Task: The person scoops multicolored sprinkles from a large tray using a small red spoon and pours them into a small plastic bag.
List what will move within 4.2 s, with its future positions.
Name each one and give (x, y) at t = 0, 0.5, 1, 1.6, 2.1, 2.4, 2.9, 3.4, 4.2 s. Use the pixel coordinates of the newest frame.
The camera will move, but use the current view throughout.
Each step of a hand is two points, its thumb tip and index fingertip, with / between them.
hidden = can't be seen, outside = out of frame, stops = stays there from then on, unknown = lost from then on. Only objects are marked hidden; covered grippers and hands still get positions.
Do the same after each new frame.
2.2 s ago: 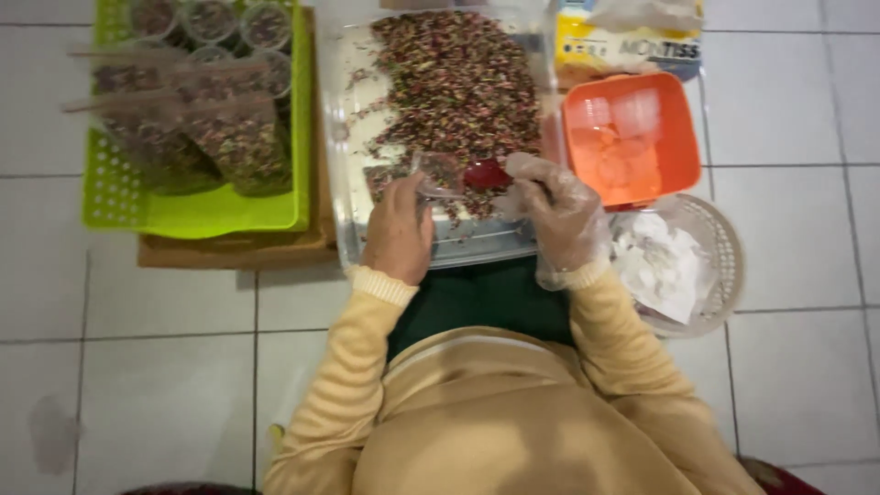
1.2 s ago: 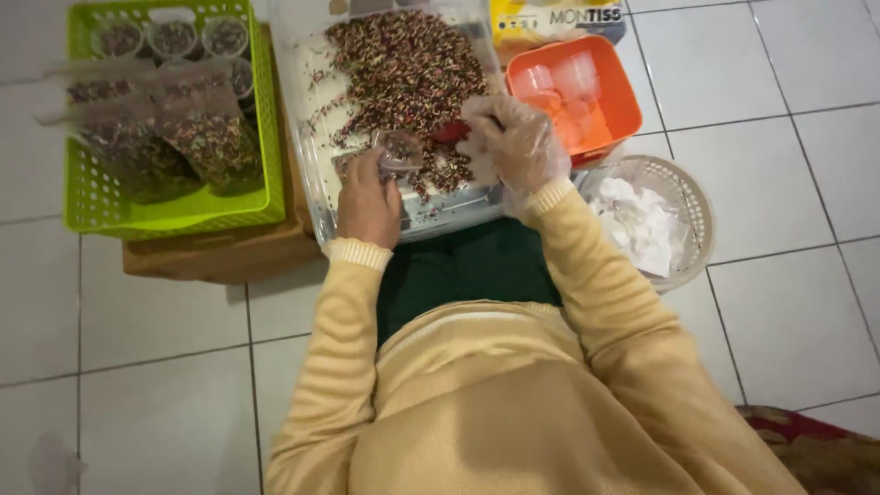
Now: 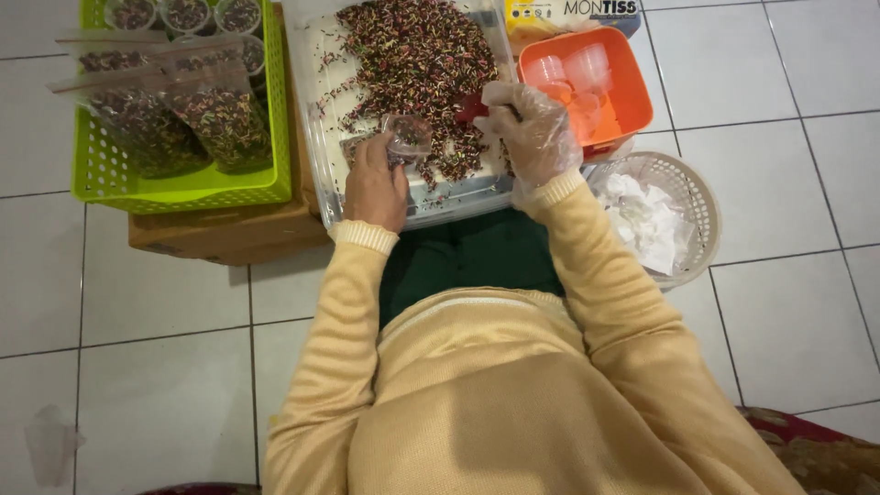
small red spoon: (473, 107) (469, 103) (454, 100) (461, 106) (466, 118) (457, 124) (443, 106) (453, 121) (456, 127)
right hand: (499, 105)/(485, 96) (506, 103)/(494, 102) (482, 110)/(481, 109) (495, 110)/(488, 108) (492, 118)/(483, 108) (482, 125)/(471, 119) (479, 114)/(478, 123) (484, 112)/(472, 106) (473, 119)/(467, 118)

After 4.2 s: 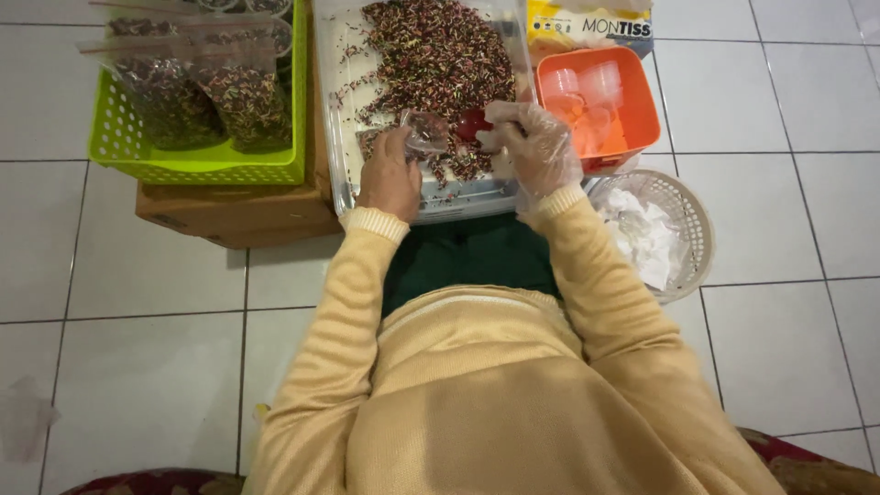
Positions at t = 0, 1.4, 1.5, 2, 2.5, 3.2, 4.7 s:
small red spoon: (473, 125) (466, 109) (476, 116) (458, 114) (467, 136) (490, 131) (496, 140)
right hand: (491, 120)/(485, 118) (493, 112)/(492, 113) (503, 112)/(493, 114) (488, 116)/(481, 113) (490, 122)/(486, 122) (508, 120)/(496, 118) (511, 127)/(511, 128)

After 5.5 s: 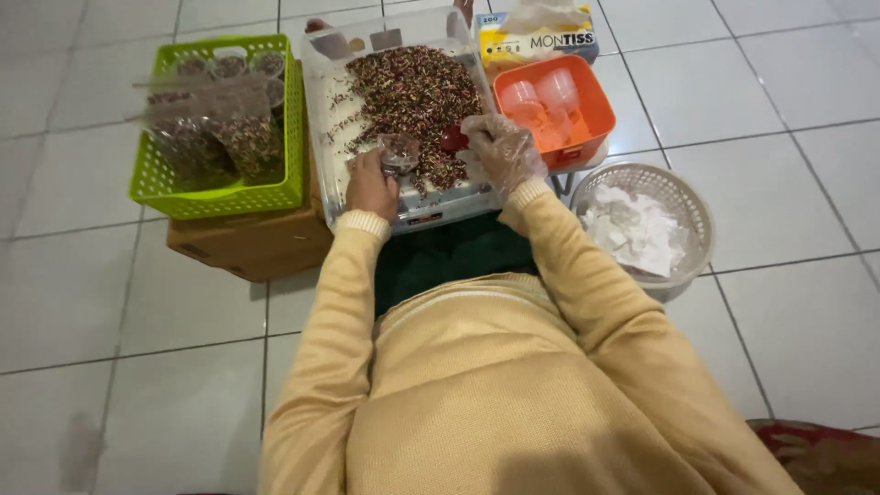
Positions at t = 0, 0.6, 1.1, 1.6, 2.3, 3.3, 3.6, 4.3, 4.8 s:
small red spoon: (454, 139) (428, 113) (446, 132) (443, 131) (447, 133) (451, 131) (447, 121) (436, 125) (422, 127)
right hand: (473, 119)/(477, 129) (441, 106)/(439, 104) (460, 131)/(456, 128) (461, 133)/(458, 126) (466, 133)/(461, 127) (455, 127)/(459, 124) (461, 117)/(452, 116) (459, 125)/(452, 122) (449, 126)/(440, 131)

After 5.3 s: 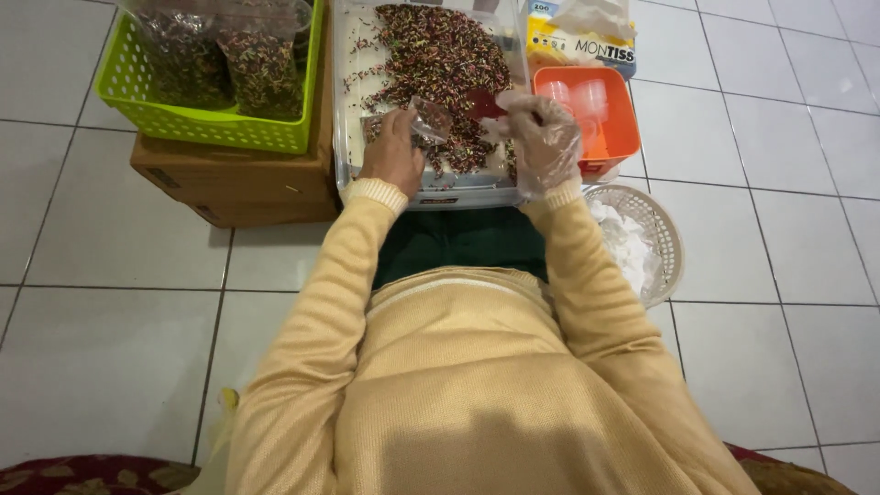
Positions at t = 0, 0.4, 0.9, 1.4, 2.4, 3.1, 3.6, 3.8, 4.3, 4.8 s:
small red spoon: (485, 104) (485, 103) (484, 103) (490, 113) (483, 99) (485, 68) (475, 53) (459, 58) (465, 68) (463, 56)
right hand: (513, 108)/(500, 107) (497, 113)/(491, 108) (522, 100)/(511, 115) (497, 116)/(492, 113) (498, 104)/(491, 100) (509, 79)/(502, 79) (498, 70)/(492, 71) (492, 82)/(487, 77) (484, 82)/(477, 75) (494, 77)/(486, 78)

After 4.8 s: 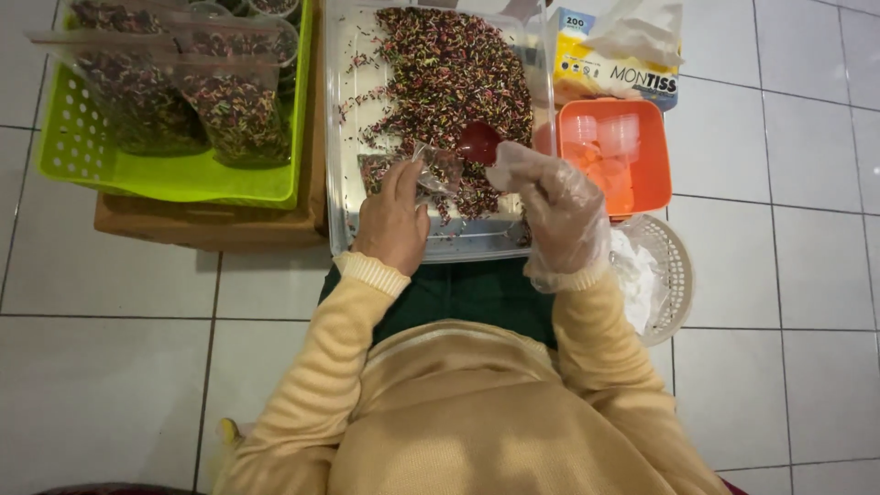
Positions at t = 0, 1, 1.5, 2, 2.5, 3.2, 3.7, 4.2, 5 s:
small red spoon: (480, 143) (490, 141) (485, 147) (497, 161) (491, 159) (467, 157) (481, 158) (469, 156) (486, 153)
right hand: (516, 171)/(506, 172) (522, 161)/(516, 169) (518, 165)/(512, 164) (525, 167)/(521, 163) (517, 166)/(511, 155) (511, 179)/(506, 186) (509, 163)/(503, 156) (515, 181)/(509, 179) (522, 164)/(512, 160)

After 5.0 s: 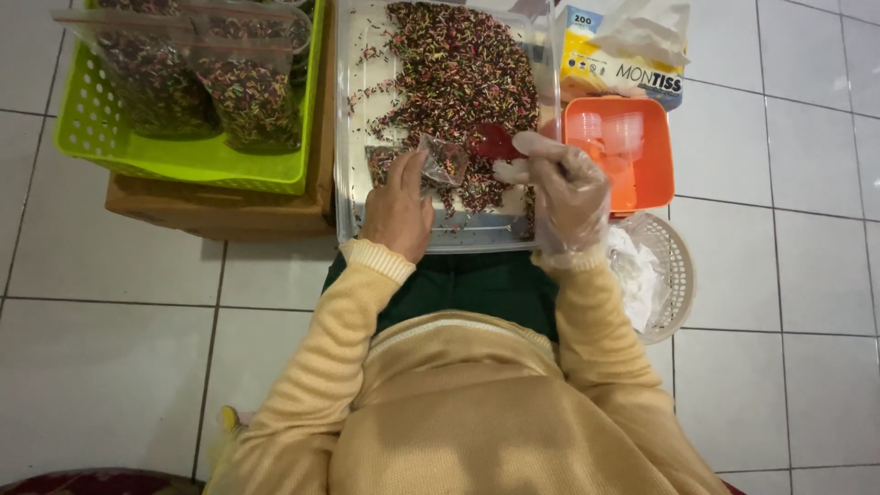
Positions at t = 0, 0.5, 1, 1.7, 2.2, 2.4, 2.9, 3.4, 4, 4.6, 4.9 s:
small red spoon: (492, 142) (497, 143) (495, 142) (485, 149) (493, 135) (476, 140) (482, 145) (480, 144) (492, 162) (493, 156) (494, 172)
right hand: (528, 153)/(518, 149) (527, 159)/(519, 154) (528, 153)/(519, 149) (512, 157)/(506, 152) (534, 159)/(526, 154) (526, 166)/(522, 166) (513, 157)/(507, 148) (523, 162)/(514, 167) (520, 162)/(509, 166) (532, 175)/(521, 177) (529, 165)/(520, 168)

